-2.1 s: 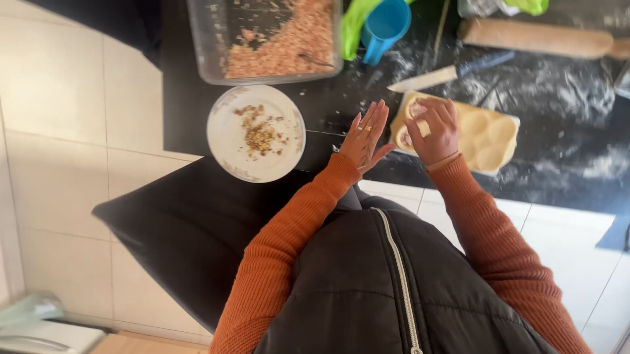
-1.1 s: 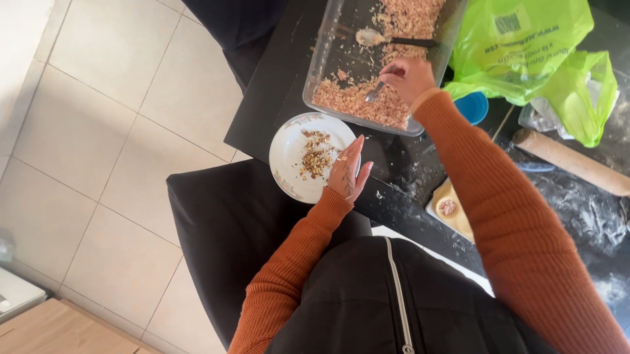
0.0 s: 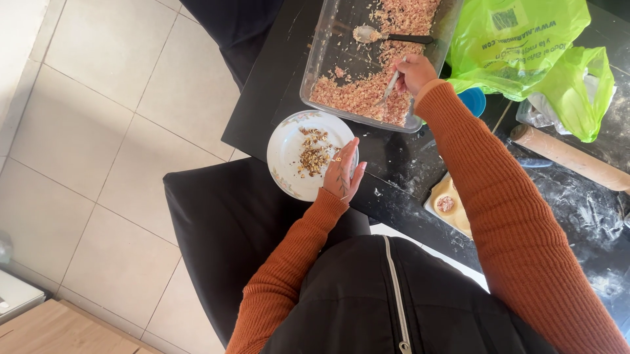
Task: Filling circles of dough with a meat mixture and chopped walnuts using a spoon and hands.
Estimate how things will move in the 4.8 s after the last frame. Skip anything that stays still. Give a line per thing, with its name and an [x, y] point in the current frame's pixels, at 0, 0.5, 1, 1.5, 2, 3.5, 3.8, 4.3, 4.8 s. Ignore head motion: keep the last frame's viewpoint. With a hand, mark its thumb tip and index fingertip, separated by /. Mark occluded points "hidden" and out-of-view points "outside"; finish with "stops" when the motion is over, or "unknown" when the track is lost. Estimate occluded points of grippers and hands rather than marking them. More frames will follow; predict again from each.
small metal spoon: [390, 87] [392, 82] [434, 85] [487, 181] [473, 199] [483, 219] [474, 218] [473, 217] [477, 140]
left hand: [363, 163]/[355, 140] [359, 161]/[351, 138] [369, 162]/[364, 140] [423, 186]/[429, 165] [426, 199]/[432, 176] [450, 223]/[463, 203] [451, 209]/[456, 197] [450, 204]/[459, 193] [429, 192]/[432, 171]
right hand: [397, 59]/[394, 70] [406, 51]/[400, 61] [457, 55]/[449, 66] [527, 167]/[517, 170] [503, 202]/[495, 201] [512, 232]/[507, 225] [507, 231]/[502, 225] [505, 230]/[501, 223] [510, 163]/[506, 153]

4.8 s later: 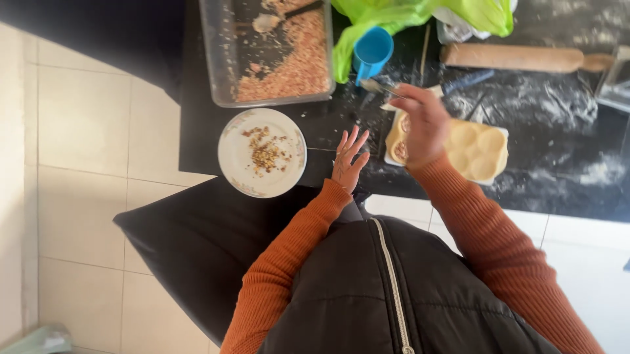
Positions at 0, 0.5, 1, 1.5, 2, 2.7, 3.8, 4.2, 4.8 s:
small metal spoon: [384, 88] [312, 91] stops
left hand: [369, 155]/[368, 133] [354, 158]/[350, 137] [380, 161]/[377, 131] [388, 166]/[385, 135] [395, 171]/[385, 135] stops
right hand: [408, 99]/[402, 90] [320, 109]/[315, 90] [420, 158]/[429, 138] [397, 177]/[402, 151] [390, 179]/[396, 156] [389, 181]/[391, 160] [394, 178]/[398, 164] [398, 174]/[403, 168] [396, 172]/[398, 162]

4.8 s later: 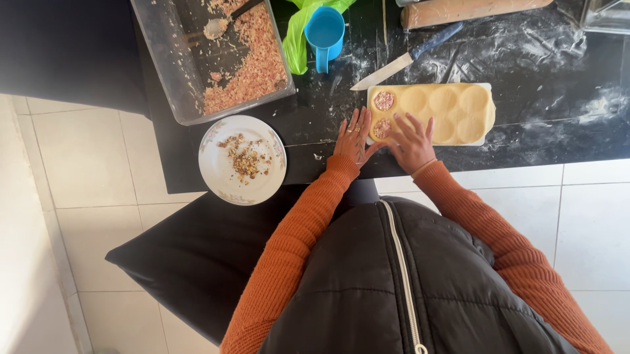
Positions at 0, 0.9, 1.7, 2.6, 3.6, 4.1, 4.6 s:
right hand: [385, 145]/[385, 134] [392, 136]/[393, 133] [385, 151]/[389, 127] [387, 127]/[387, 124] [385, 130]/[389, 122] [378, 146]/[380, 126] [382, 148]/[385, 124]

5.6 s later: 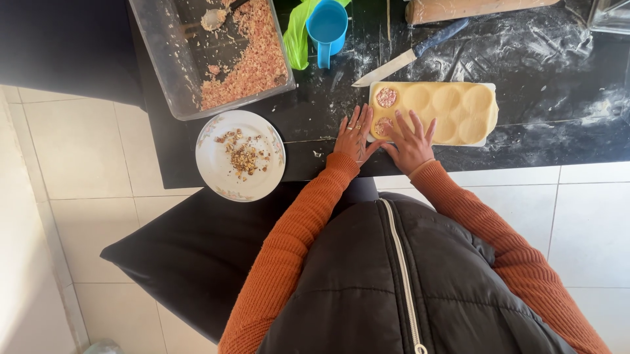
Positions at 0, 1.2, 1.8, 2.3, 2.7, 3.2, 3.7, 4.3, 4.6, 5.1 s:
right hand: [382, 146]/[386, 127] [387, 142]/[381, 131] [381, 145]/[382, 129] [389, 145]/[391, 128] [388, 148]/[389, 125] [396, 143]/[398, 127] [393, 147]/[386, 125] [383, 144]/[383, 131] [385, 142]/[382, 126] [395, 134]/[393, 126]

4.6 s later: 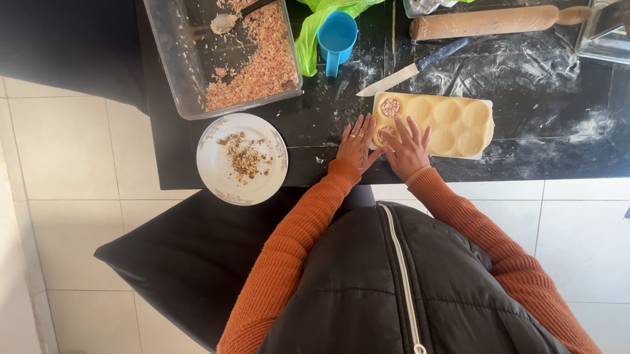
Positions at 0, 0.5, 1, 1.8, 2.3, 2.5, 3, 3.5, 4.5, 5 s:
small metal spoon: [285, 85] [285, 85] [285, 85] [285, 85] [285, 85] [285, 85] [280, 76] [291, 71] [283, 61] [291, 73]
left hand: [387, 150]/[373, 117] [387, 151]/[373, 117] [386, 153]/[371, 116] [369, 156]/[347, 120] [354, 156]/[332, 124] [342, 160]/[319, 129] [296, 160]/[270, 136] [238, 141]/[210, 125] [236, 136]/[209, 119] [218, 130]/[191, 115]
right hand: [386, 149]/[384, 134] [395, 142]/[394, 134] [392, 137]/[394, 130] [405, 135]/[392, 131] [395, 130]/[392, 123] [384, 130]/[392, 124] [276, 80]/[275, 79] [289, 66]/[288, 63] [271, 54]/[269, 61] [282, 70]/[280, 73]

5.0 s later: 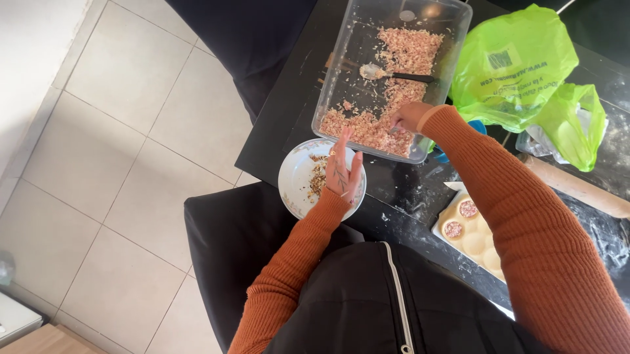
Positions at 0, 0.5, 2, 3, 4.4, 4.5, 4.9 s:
left hand: [360, 152]/[344, 127] [369, 121]/[364, 98] [382, 95]/[391, 76] [365, 83]/[376, 74] [410, 105]/[398, 118] [403, 102]/[396, 113] [395, 92]/[401, 106]
right hand: [398, 126]/[394, 127] [405, 122]/[397, 121] [402, 133]/[400, 129] [414, 130]/[412, 125] [414, 139]/[422, 131] [414, 139]/[422, 132] [411, 139]/[413, 132]

